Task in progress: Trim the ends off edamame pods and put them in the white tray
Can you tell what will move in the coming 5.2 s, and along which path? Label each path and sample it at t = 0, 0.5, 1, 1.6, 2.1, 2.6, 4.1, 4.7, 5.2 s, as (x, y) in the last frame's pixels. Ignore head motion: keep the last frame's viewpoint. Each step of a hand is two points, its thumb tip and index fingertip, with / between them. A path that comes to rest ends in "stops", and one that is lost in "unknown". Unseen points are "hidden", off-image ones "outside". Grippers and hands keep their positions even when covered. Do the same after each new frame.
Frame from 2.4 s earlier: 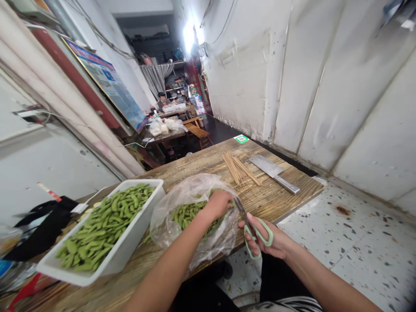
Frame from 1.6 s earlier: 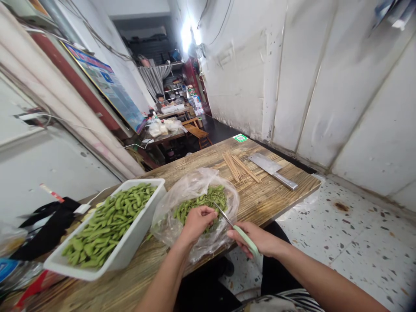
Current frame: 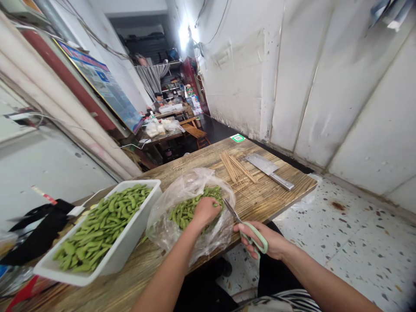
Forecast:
green-handled scissors: (244, 227) (241, 229) (237, 230) (232, 230) (234, 231) (232, 232) (247, 230) (238, 229) (234, 230)
edamame pod: (218, 205) (215, 211) (213, 208) (211, 210) (210, 214) (208, 220) hidden hidden hidden
left hand: (221, 208)/(220, 211) (220, 214)/(217, 218) (221, 207)/(218, 206) (216, 207)/(213, 207) (216, 213)/(215, 214) (214, 217)/(213, 227) (217, 215)/(219, 213) (211, 210)/(209, 210) (208, 206)/(206, 206)
right hand: (239, 225)/(237, 234) (235, 232)/(238, 238) (227, 234)/(234, 239) (222, 235)/(232, 239) (228, 239)/(229, 239) (225, 240)/(232, 242) (240, 228)/(243, 239) (230, 234)/(230, 237) (225, 234)/(230, 239)

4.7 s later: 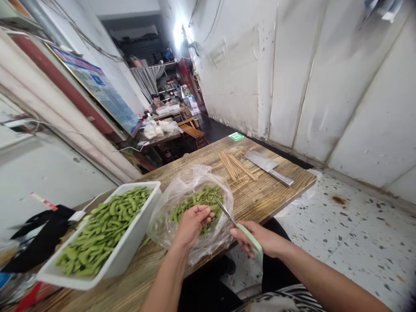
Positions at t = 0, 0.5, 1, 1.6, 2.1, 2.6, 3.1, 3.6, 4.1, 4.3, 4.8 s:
green-handled scissors: (239, 227) (235, 228) (233, 226) (242, 219) (246, 220) (240, 227) (238, 229) (235, 227) (234, 227) (238, 228) (234, 227)
left hand: (212, 209)/(210, 209) (209, 205)/(206, 205) (211, 206)/(209, 210) (208, 188)/(210, 189) (221, 188)/(220, 188) (195, 208)/(200, 199) (207, 204)/(209, 203) (215, 208)/(215, 214) (216, 206)/(213, 210) (211, 200)/(205, 204) (211, 202)/(208, 205)
right hand: (231, 232)/(232, 235) (226, 232)/(232, 237) (227, 234)/(228, 236) (236, 205)/(230, 217) (239, 210)/(233, 219) (233, 218)/(229, 229) (231, 223)/(229, 232) (228, 234)/(228, 236) (226, 231)/(233, 236) (231, 224)/(235, 237) (226, 228)/(233, 235)

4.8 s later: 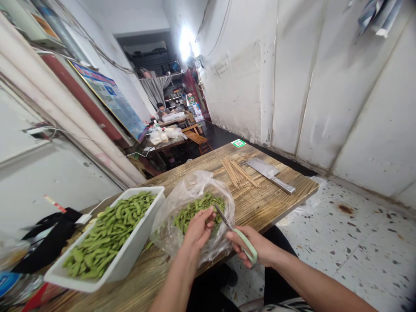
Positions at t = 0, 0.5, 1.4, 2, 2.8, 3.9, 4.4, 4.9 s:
edamame pod: hidden hidden (217, 215) (210, 211) (205, 211) (202, 215) hidden hidden
left hand: (213, 207)/(210, 211) (207, 214)/(207, 211) (218, 216)/(217, 214) (215, 212)/(209, 208) (206, 206)/(204, 210) (205, 213)/(206, 214) (86, 225)/(94, 224) unknown
right hand: (227, 234)/(234, 242) (232, 233)/(237, 245) (231, 239)/(240, 245) (231, 235)/(238, 245) (227, 246)/(229, 246) (219, 245)/(230, 250) (227, 241)/(230, 245) (234, 234)/(239, 241)

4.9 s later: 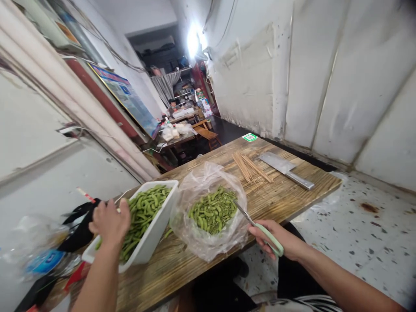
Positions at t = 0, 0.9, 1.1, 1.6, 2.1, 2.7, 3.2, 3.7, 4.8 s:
green-handled scissors: (257, 227) (255, 230) (250, 227) (248, 227) (248, 227) (251, 229) (250, 228) (259, 229) (251, 225)
edamame pod: hidden (221, 201) (223, 208) (224, 208) (225, 210) (227, 209) (226, 208) hidden hidden
right hand: (249, 229)/(253, 237) (247, 232)/(248, 237) (242, 232)/(244, 236) (239, 234)/(247, 238) (239, 233)/(251, 239) (242, 230)/(250, 239) (242, 228)/(247, 237) (252, 215)/(249, 228) (242, 229)/(252, 235)

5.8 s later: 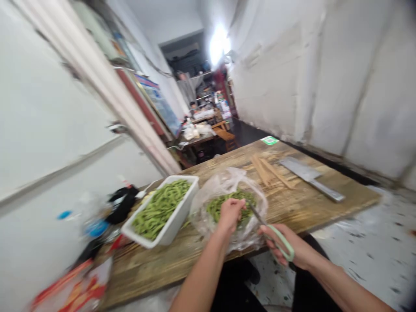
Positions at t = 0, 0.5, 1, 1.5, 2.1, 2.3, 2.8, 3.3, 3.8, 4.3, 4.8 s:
green-handled scissors: (269, 231) (272, 234) (277, 234) (278, 247) (268, 233) (265, 232) (268, 235) (267, 236) (267, 235) (273, 235) (274, 239)
edamame pod: (244, 204) (130, 216) hidden hidden hidden hidden hidden hidden hidden hidden hidden
left hand: (245, 199)/(240, 206) (138, 215)/(139, 211) unknown
right hand: (260, 227)/(264, 238) (263, 230)/(270, 243) (267, 228)/(267, 238) (270, 231)/(266, 246) (258, 231)/(268, 248) (255, 231)/(265, 242) (258, 228)/(264, 247) (256, 230)/(263, 249) (258, 230)/(262, 245) (267, 217)/(259, 232) (265, 224)/(260, 237)

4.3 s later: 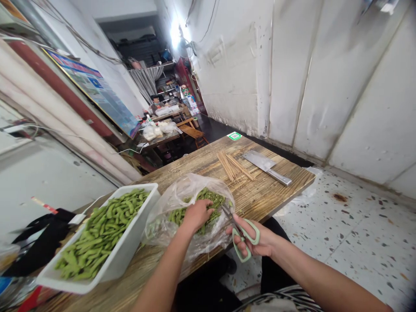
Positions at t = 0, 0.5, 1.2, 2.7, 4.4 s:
left hand: (211, 209)/(213, 206) (210, 198)/(205, 201) (205, 199)/(204, 203) (213, 205)/(209, 202) unknown
right hand: (233, 213)/(227, 230) (230, 222)/(227, 235) (223, 223)/(221, 235) (222, 231)/(232, 244) (225, 223)/(230, 236)

